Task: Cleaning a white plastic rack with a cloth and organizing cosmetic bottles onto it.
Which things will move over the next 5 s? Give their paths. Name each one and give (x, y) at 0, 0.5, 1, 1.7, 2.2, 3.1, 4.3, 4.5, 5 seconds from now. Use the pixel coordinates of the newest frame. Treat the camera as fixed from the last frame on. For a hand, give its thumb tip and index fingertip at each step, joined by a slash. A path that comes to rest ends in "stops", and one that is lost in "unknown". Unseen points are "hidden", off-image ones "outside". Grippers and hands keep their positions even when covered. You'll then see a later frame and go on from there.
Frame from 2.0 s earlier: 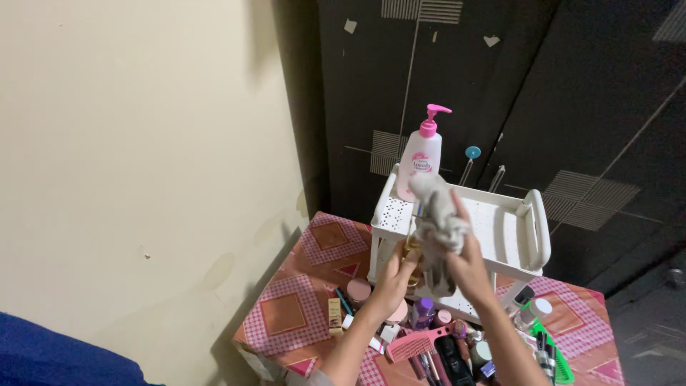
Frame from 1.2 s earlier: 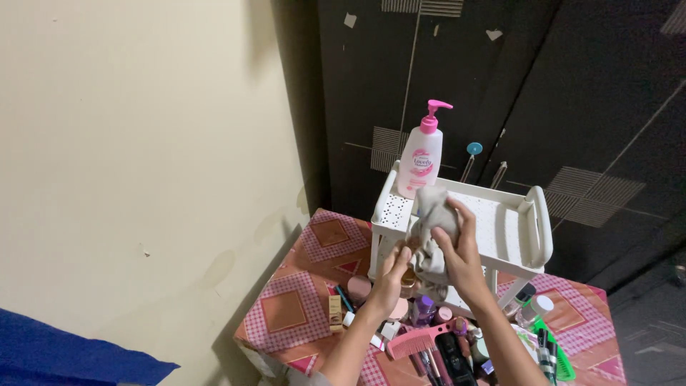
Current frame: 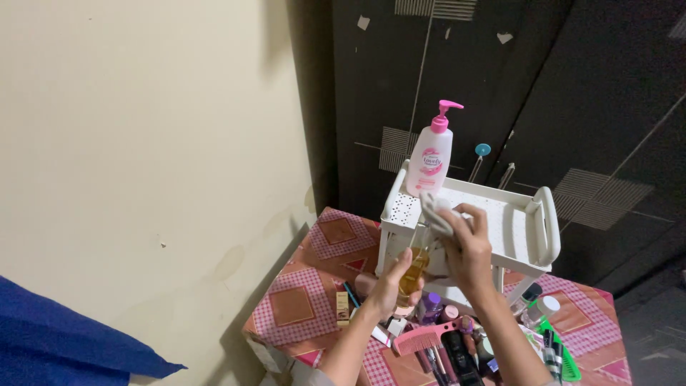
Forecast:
light grey cloth: (437, 223) (425, 234) (461, 257) (427, 282) (434, 287) (450, 255) stops
yellow perfume bottle with silver cap: (417, 257) (414, 259) (416, 259) (393, 218) (403, 201) (405, 178) (409, 181) stops
left hand: (406, 251)/(420, 264) (407, 251)/(418, 248) (413, 267)/(420, 264) (402, 228)/(399, 210) (418, 209)/(404, 193) (417, 187)/(399, 178) (418, 190)/(404, 179) stops
right hand: (444, 239)/(438, 214) (435, 249)/(427, 222) (456, 222)/(445, 215) (432, 247)/(422, 239) (446, 239)/(423, 245) (469, 215)/(444, 214) (468, 218)/(444, 217) stops

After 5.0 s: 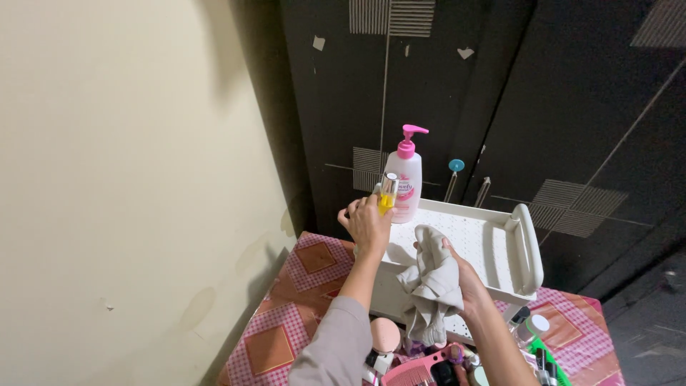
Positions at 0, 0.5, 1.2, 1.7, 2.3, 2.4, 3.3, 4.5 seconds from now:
light grey cloth: (433, 282) (434, 282) (453, 297) (498, 343) outside outside (609, 380) (626, 337)
clear bottle with black cap: (512, 324) (512, 324) (512, 324) (512, 324) (512, 324) (512, 324) (512, 324) (563, 341)
left hand: (393, 212)/(377, 198) (392, 217)/(376, 197) (408, 258)/(396, 230) (435, 309)/(428, 275) (483, 361)/(480, 326) (490, 368)/(487, 333) (539, 344)/(521, 309) (573, 348)/(557, 323)
right hand: (447, 239)/(423, 239) (448, 238)/(425, 239) (471, 255)/(446, 250) (519, 296)/(489, 288) (580, 350)/(546, 339) (587, 356)/(555, 344) (614, 332)/(584, 329) (623, 297)/(591, 289)

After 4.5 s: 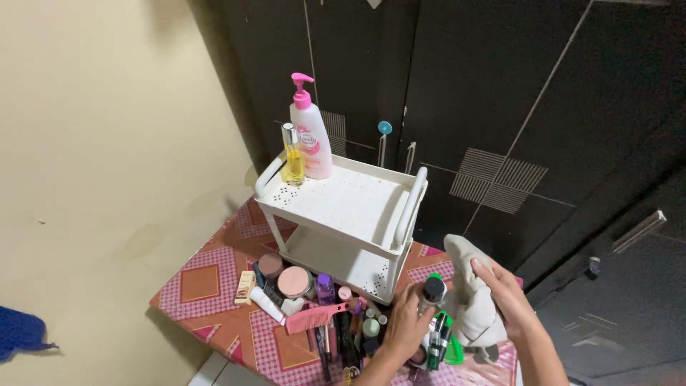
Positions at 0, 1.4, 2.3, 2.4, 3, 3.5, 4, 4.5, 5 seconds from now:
light grey cloth: (474, 300) (338, 282) (303, 293) (304, 294) (329, 287) (308, 294) (318, 243) (301, 246) (299, 236)
clear bottle with black cap: (429, 302) (324, 284) (261, 213) (260, 223) (277, 229) (267, 222) (290, 229) (300, 241) (294, 248)
left hand: (433, 308)/(425, 285) (322, 270)/(335, 251) (253, 218)/(271, 212) (262, 223)/(272, 213) (265, 220)/(279, 212) (260, 216)/(272, 212) (277, 231)/(298, 228) (282, 238)/(304, 232) (278, 237)/(300, 239)
right hand: (475, 262)/(459, 255) (325, 245)/(328, 227) (319, 248)/(292, 256) (318, 248)/(289, 259) (323, 250)/(326, 250) (296, 265)/(305, 247) (322, 214)/(330, 196) (302, 226)/(294, 204) (302, 230)/(289, 207)

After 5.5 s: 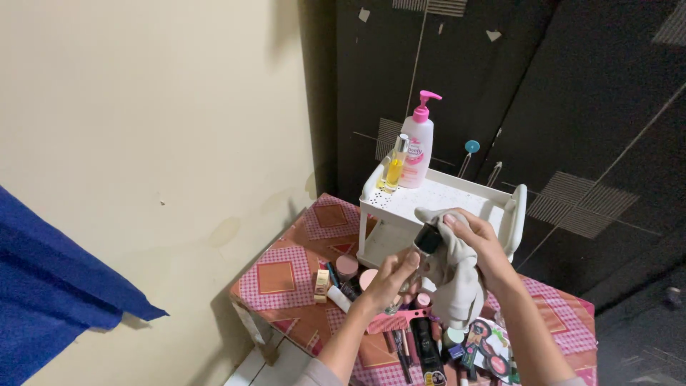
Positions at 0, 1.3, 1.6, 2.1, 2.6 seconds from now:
light grey cloth: (456, 270) (418, 284) (428, 272) (428, 252) (426, 249)
clear bottle with black cap: (416, 261) (393, 204) (391, 180) stops
left hand: (414, 255)/(421, 268) (400, 209)/(392, 195) (402, 184)/(388, 171) (399, 189)/(384, 173) (396, 189)/(383, 174)
right hand: (448, 220)/(435, 221) (423, 236)/(401, 246) (437, 225)/(413, 232) (442, 209)/(420, 213) (439, 206)/(417, 211)

